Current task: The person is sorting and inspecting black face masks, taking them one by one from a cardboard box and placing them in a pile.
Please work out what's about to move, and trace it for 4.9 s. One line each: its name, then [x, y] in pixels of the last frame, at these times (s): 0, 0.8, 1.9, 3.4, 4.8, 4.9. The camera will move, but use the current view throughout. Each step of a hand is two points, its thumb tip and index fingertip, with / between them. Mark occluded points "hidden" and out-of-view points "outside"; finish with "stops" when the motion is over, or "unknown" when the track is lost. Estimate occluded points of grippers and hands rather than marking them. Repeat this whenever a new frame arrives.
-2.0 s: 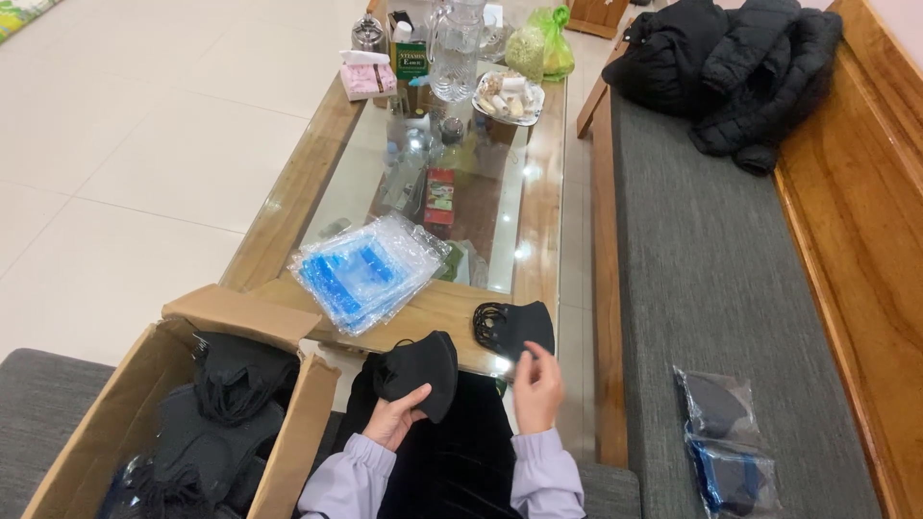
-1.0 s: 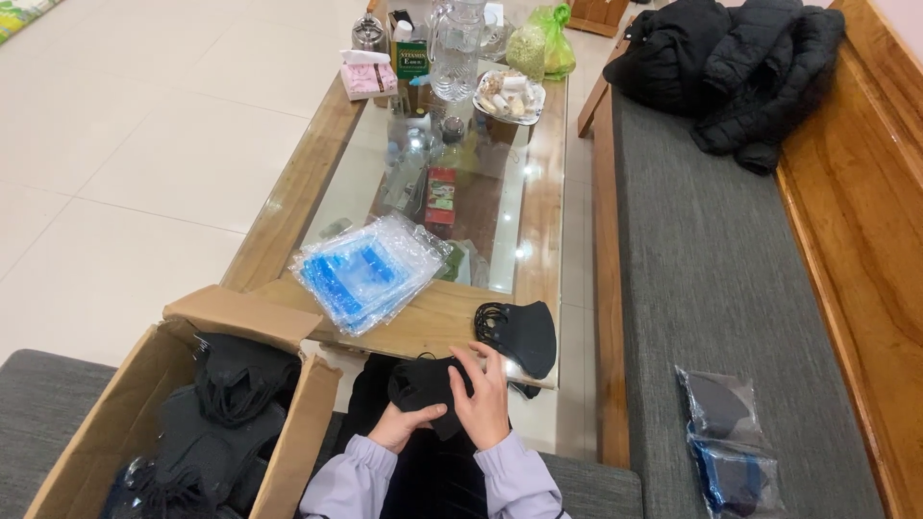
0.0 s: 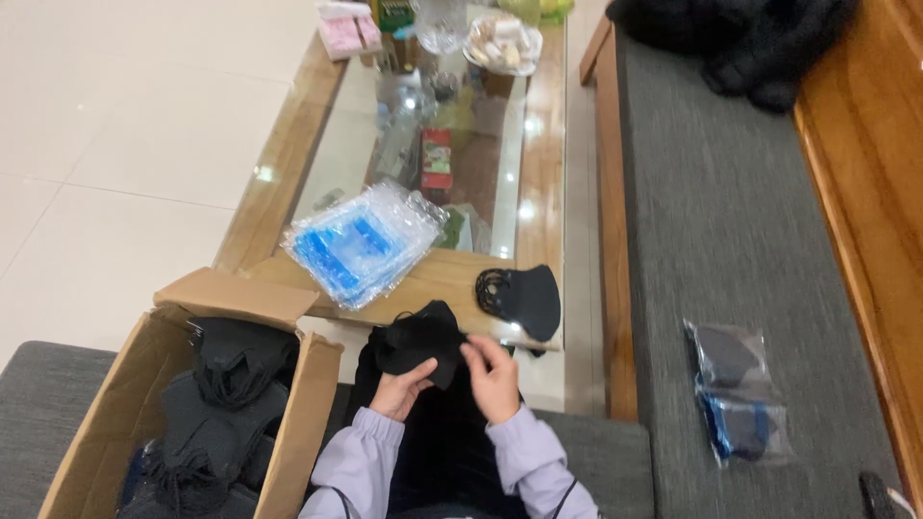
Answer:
black face mask: [443, 347] [525, 296] [525, 299] [525, 299] hidden hidden
black face mask: hidden hidden hidden [459, 337] [519, 292] [520, 297]
right hand: [467, 346]/[469, 337] [544, 319]/[559, 303] [452, 350]/[461, 315] [483, 339]/[483, 329] [528, 317]/[540, 290] [529, 318]/[538, 291]

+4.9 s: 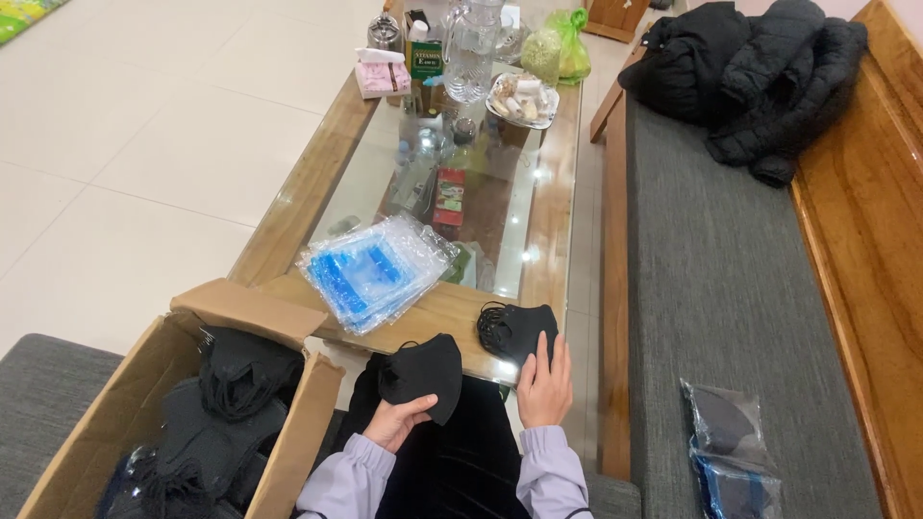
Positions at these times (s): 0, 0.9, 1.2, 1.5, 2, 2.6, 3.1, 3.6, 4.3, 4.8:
black face mask: hidden hidden hidden hidden hidden hidden [511, 333] [528, 338] stops
right hand: [532, 358]/[542, 333] [531, 360]/[539, 331] [442, 385]/[458, 348] [450, 385]/[466, 346] [456, 370]/[453, 367] [447, 391]/[446, 385] [527, 363]/[532, 358] [547, 363]/[556, 354] [539, 360]/[552, 343] [487, 373]/[496, 355]

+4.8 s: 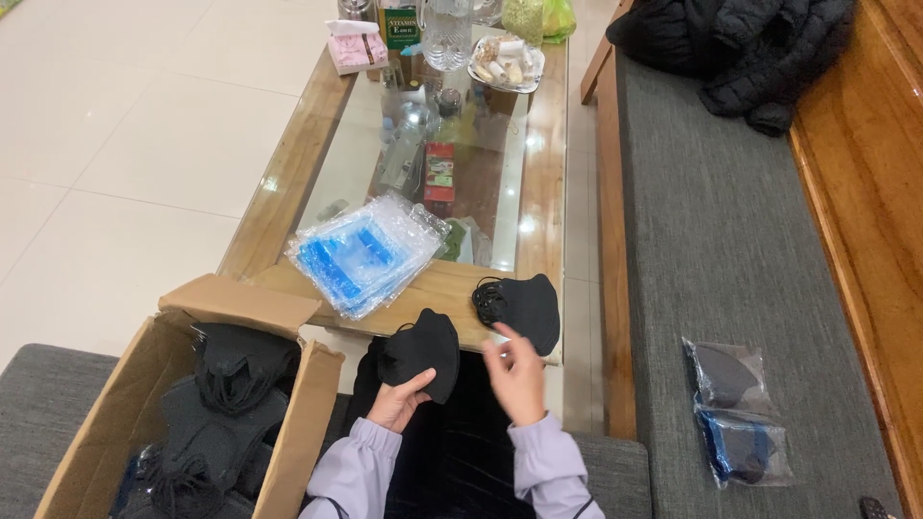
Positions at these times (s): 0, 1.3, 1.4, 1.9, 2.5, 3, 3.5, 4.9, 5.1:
bunch of black face masks: [423, 352] [425, 360] [420, 351] [420, 356] [420, 357] [416, 358] [422, 357] [424, 372] [427, 366]
black face mask: hidden hidden hidden [473, 343] [526, 308] stops
left hand: [432, 373]/[430, 355] [439, 380]/[436, 363] [433, 372]/[429, 354] [439, 381]/[427, 352] [438, 381]/[423, 352] [438, 382]/[421, 354] [435, 378]/[433, 357] [443, 389]/[444, 367] [441, 387]/[441, 366]
right hand: [486, 344]/[494, 326] [447, 361]/[450, 349] [446, 368]/[447, 355] [499, 343]/[499, 335] [549, 331]/[569, 316] [518, 335]/[530, 307] [518, 335]/[528, 305] [448, 354]/[448, 353] [445, 364]/[449, 357]

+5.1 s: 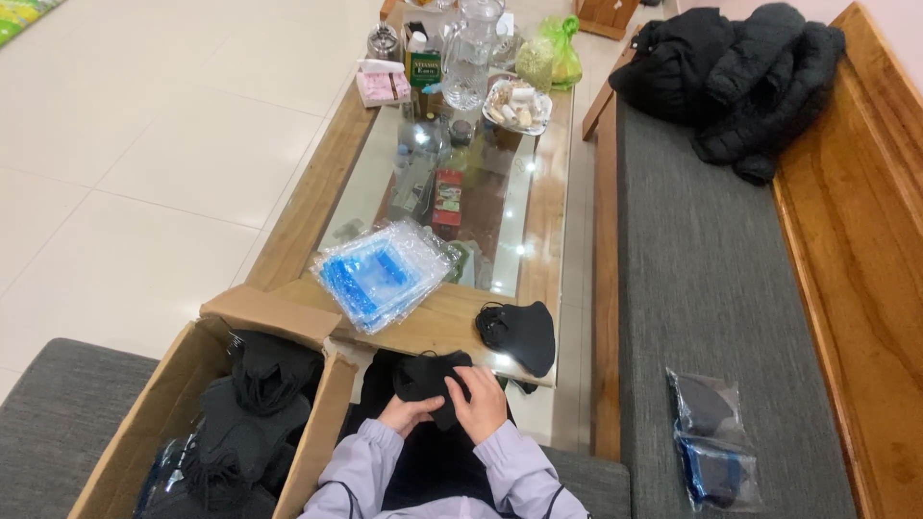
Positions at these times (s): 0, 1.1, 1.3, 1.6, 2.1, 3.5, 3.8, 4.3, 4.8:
left hand: [443, 400]/[443, 381] [439, 402]/[424, 373] [437, 400]/[436, 379] [438, 399]/[436, 378] [436, 400]/[434, 379] [442, 405]/[442, 385] [441, 402]/[440, 382] [437, 396]/[437, 382] [436, 398]/[435, 377]
right hand: [450, 380]/[454, 373] [541, 355]/[548, 348] [543, 354]/[552, 345] [543, 355]/[558, 339] [531, 352]/[540, 338] [455, 364]/[449, 363] [449, 383]/[456, 350] [445, 398]/[439, 388] [487, 344]/[486, 334]

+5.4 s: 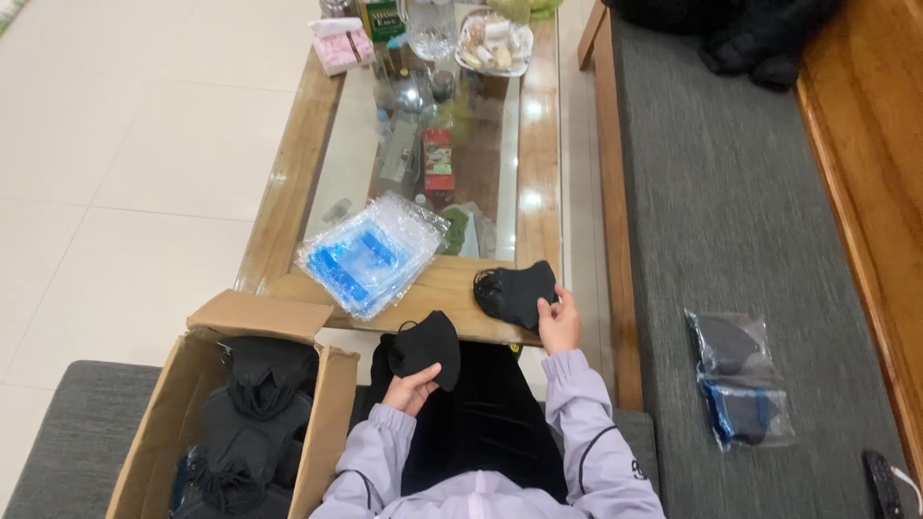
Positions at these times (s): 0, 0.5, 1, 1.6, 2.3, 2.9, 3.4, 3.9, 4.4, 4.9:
black face mask: hidden hidden hidden hidden hidden hidden hidden [440, 351] [524, 284] [531, 285]
left hand: [443, 367]/[428, 342] [442, 365]/[440, 346] [443, 363]/[442, 346] [441, 362]/[440, 344] [448, 366]/[447, 347] [452, 369]/[450, 348] [441, 358]/[441, 343] [446, 365]/[443, 345] [449, 364]/[434, 338] [451, 365]/[436, 339]
right hand: [543, 301]/[556, 289] [546, 299]/[557, 281] [544, 298]/[551, 282] [528, 303]/[530, 287] [454, 348]/[465, 311] [455, 329]/[447, 328] [445, 353]/[448, 332] [457, 348]/[456, 339] [541, 296]/[551, 286] [550, 300]/[563, 287]

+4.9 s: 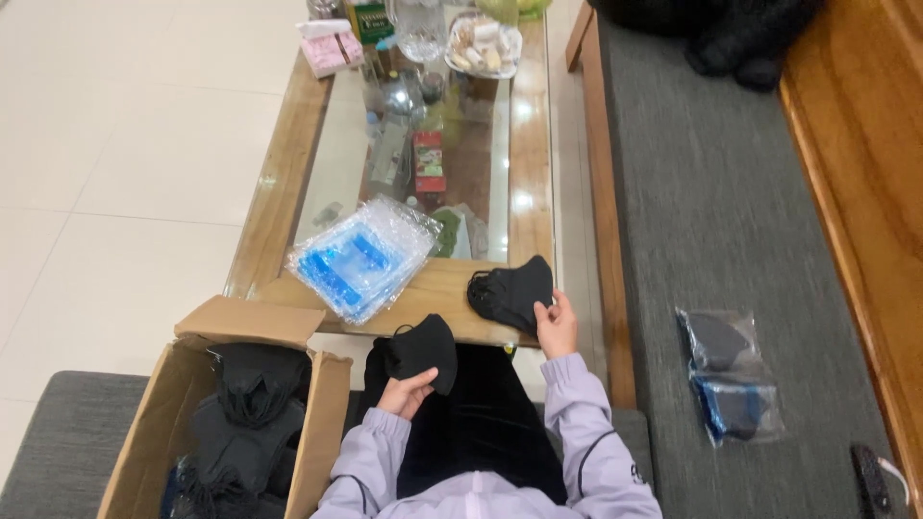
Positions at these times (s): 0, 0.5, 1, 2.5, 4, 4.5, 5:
black face mask: hidden hidden hidden hidden [502, 296] [521, 297] [514, 295]
right hand: [539, 304]/[552, 291] [529, 306]/[546, 278] [514, 314]/[522, 285] [439, 355]/[446, 317] [521, 309]/[526, 301] [542, 309]/[558, 292] [519, 304]/[525, 277]

